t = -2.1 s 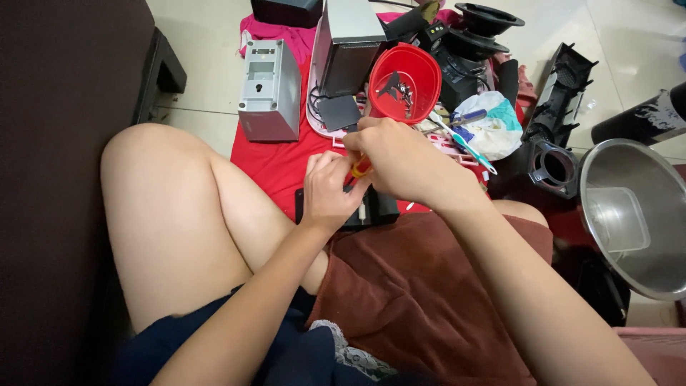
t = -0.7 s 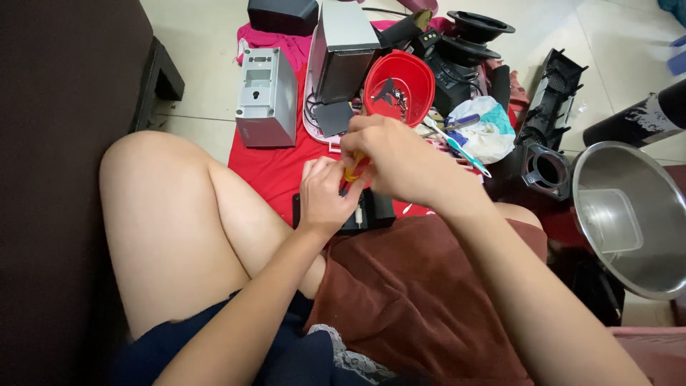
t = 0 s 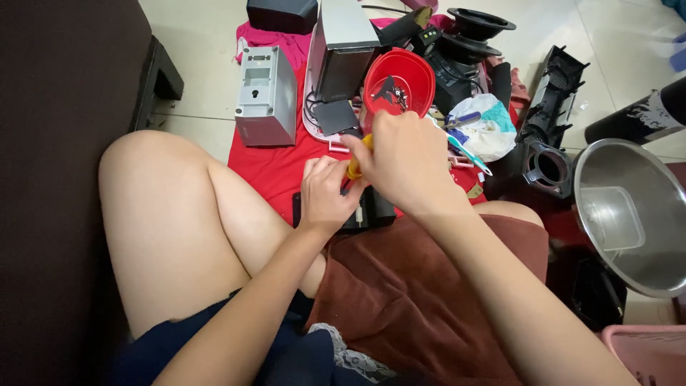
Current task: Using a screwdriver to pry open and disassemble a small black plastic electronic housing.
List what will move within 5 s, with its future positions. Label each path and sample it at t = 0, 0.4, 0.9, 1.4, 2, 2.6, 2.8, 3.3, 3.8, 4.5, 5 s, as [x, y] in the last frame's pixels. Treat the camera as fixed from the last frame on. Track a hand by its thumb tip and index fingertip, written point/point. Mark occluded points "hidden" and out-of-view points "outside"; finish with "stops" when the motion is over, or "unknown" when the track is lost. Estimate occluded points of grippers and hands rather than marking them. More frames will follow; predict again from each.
yellow and red screwdriver: [357, 166] [352, 156] [355, 167] [357, 165] [356, 166] [357, 166] [365, 157] [419, 154] [455, 211] stops
left hand: [367, 176]/[354, 170] [360, 170]/[347, 172] [371, 174]/[355, 165] [372, 177]/[356, 170] [372, 177]/[356, 170] [357, 186]/[342, 180] [352, 209]/[330, 184] [351, 189]/[345, 186] [349, 192]/[353, 194] [406, 92]/[394, 89] [347, 236]/[343, 185]
right hand: [350, 144]/[384, 142] [343, 159]/[343, 138] [365, 148]/[366, 146] [359, 143]/[393, 145] [357, 150]/[388, 141] [335, 167]/[351, 163] [344, 164]/[360, 164] [404, 143]/[408, 152] [456, 197]/[451, 202] stops

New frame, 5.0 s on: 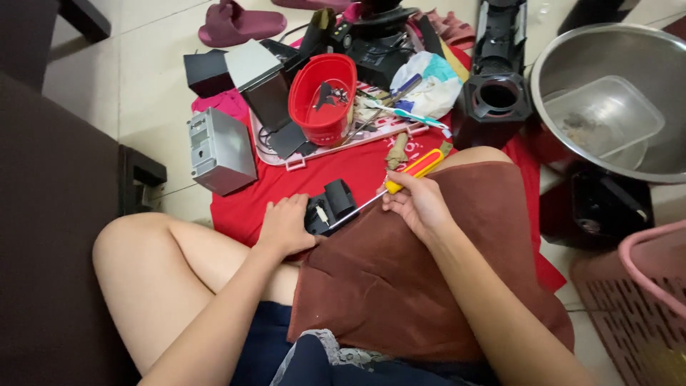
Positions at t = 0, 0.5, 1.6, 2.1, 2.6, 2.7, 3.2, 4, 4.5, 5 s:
yellow and red screwdriver: [394, 183] [402, 180] [291, 220] [283, 217] [283, 204] [279, 207] [283, 213] [282, 225] [289, 212] [279, 211]
small black plastic speaker housing: [317, 213] [343, 192] [221, 253] [221, 253] [231, 255] [229, 255] [236, 255] [233, 258] stops
left hand: [323, 242]/[306, 199] [344, 212]/[326, 188] [323, 265]/[321, 273] [314, 245]/[288, 231] [297, 224]/[290, 206] [297, 225]/[289, 206] [302, 223]/[288, 211] [302, 224]/[289, 221] [301, 223]/[280, 215] [306, 223]/[280, 217]
right hand: [388, 171]/[390, 178] [402, 163]/[393, 173] [284, 229]/[286, 222] [261, 214]/[285, 212] [273, 217]/[291, 199] [277, 222]/[283, 203] [287, 230]/[285, 206] [295, 229]/[280, 225] [286, 214]/[283, 189] [275, 227]/[281, 188]

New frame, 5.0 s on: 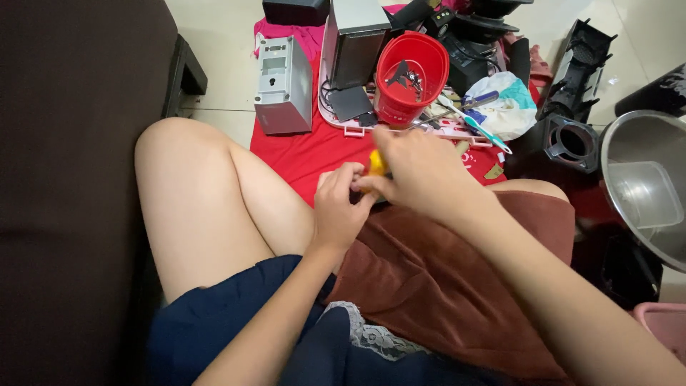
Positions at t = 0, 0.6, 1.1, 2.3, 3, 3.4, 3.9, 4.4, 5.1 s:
yellow and red screwdriver: [375, 168] [373, 183] [375, 173] [374, 181] [375, 184] [377, 181] [380, 174] [371, 181] [374, 177]
left hand: [384, 190]/[365, 175] [387, 190]/[371, 187] [388, 191]/[375, 184] [388, 192]/[375, 177] [389, 191]/[378, 178] [388, 197]/[373, 187] [384, 190]/[374, 181] [384, 184]/[370, 174] [387, 185]/[369, 173]
right hand: [366, 183]/[385, 146] [394, 191]/[372, 181] [364, 179]/[398, 167] [380, 190]/[385, 162] [395, 189]/[378, 173] [378, 187]/[401, 171] [374, 187]/[387, 165] [389, 177]/[382, 171] [384, 180]/[376, 167]

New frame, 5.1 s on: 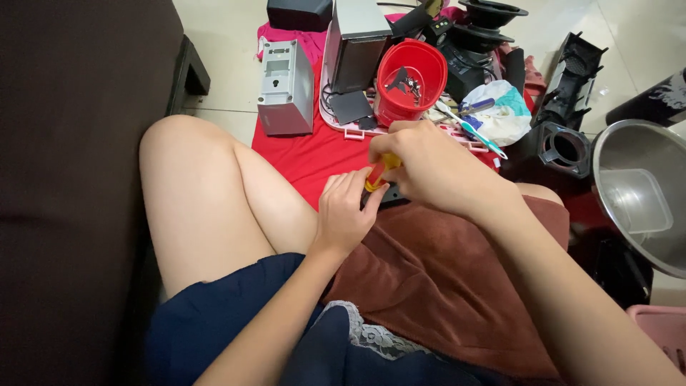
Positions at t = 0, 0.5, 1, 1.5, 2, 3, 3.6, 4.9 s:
yellow and red screwdriver: [377, 176] [380, 174] [380, 176] [379, 178] [378, 175] [379, 177] [386, 179] [439, 193]
left hand: [389, 185]/[372, 173] [390, 184]/[372, 171] [391, 187]/[374, 175] [389, 187]/[373, 176] [389, 186]/[373, 172] [392, 188]/[374, 173] [389, 189]/[378, 176] [372, 209]/[372, 213]
right hand: [388, 179]/[379, 166] [391, 170]/[394, 160] [381, 166]/[401, 158] [371, 169]/[395, 155] [390, 175]/[389, 160] [382, 166]/[402, 156] [388, 186]/[384, 170] [417, 188]/[419, 197]

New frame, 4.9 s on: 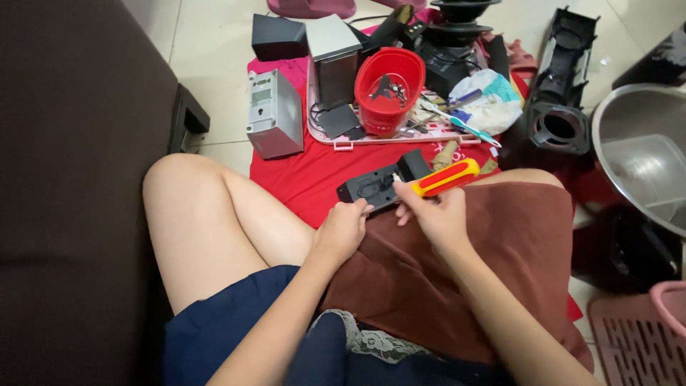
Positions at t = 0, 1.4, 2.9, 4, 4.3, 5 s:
yellow and red screwdriver: [420, 188] [427, 203] [432, 201] [432, 194] [426, 196] [396, 171]
left hand: [365, 213]/[366, 217] [362, 223]/[360, 226] [343, 196]/[346, 193] [374, 141]/[379, 132] [368, 206]/[351, 176] [358, 197]/[348, 185]
right hand: [397, 187]/[401, 195] [413, 194]/[416, 201] [413, 194]/[415, 203] [416, 191]/[414, 200] [407, 196]/[408, 204] [375, 168]/[384, 171]

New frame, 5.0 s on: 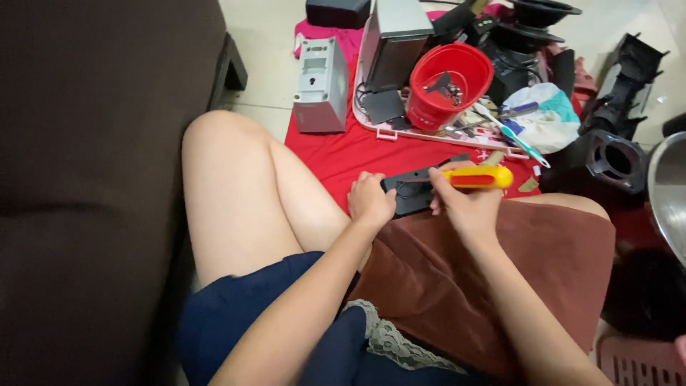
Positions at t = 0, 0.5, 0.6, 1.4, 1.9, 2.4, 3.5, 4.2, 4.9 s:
yellow and red screwdriver: [453, 178] [419, 166] [417, 171] [427, 167] [409, 169] [437, 178] [401, 180] [393, 154] [393, 151]
small black plastic speaker housing: [416, 189] [402, 193] [400, 192] [408, 189] [404, 191] [412, 188] [413, 191] [406, 192] [406, 192]
left hand: [393, 193]/[383, 178] [385, 185]/[382, 178] [384, 182]/[382, 176] [377, 183]/[384, 173] [379, 183]/[383, 174] [382, 182]/[382, 175] [360, 183]/[361, 178] [404, 161]/[397, 134] [394, 158]/[394, 150]
right hand: [432, 170]/[440, 174] [400, 160]/[408, 163] [394, 164]/[403, 168] [408, 163]/[414, 169] [392, 168]/[398, 174] [414, 177]/[421, 177] [382, 179]/[391, 178] [385, 170]/[398, 156] [379, 127]/[404, 140]

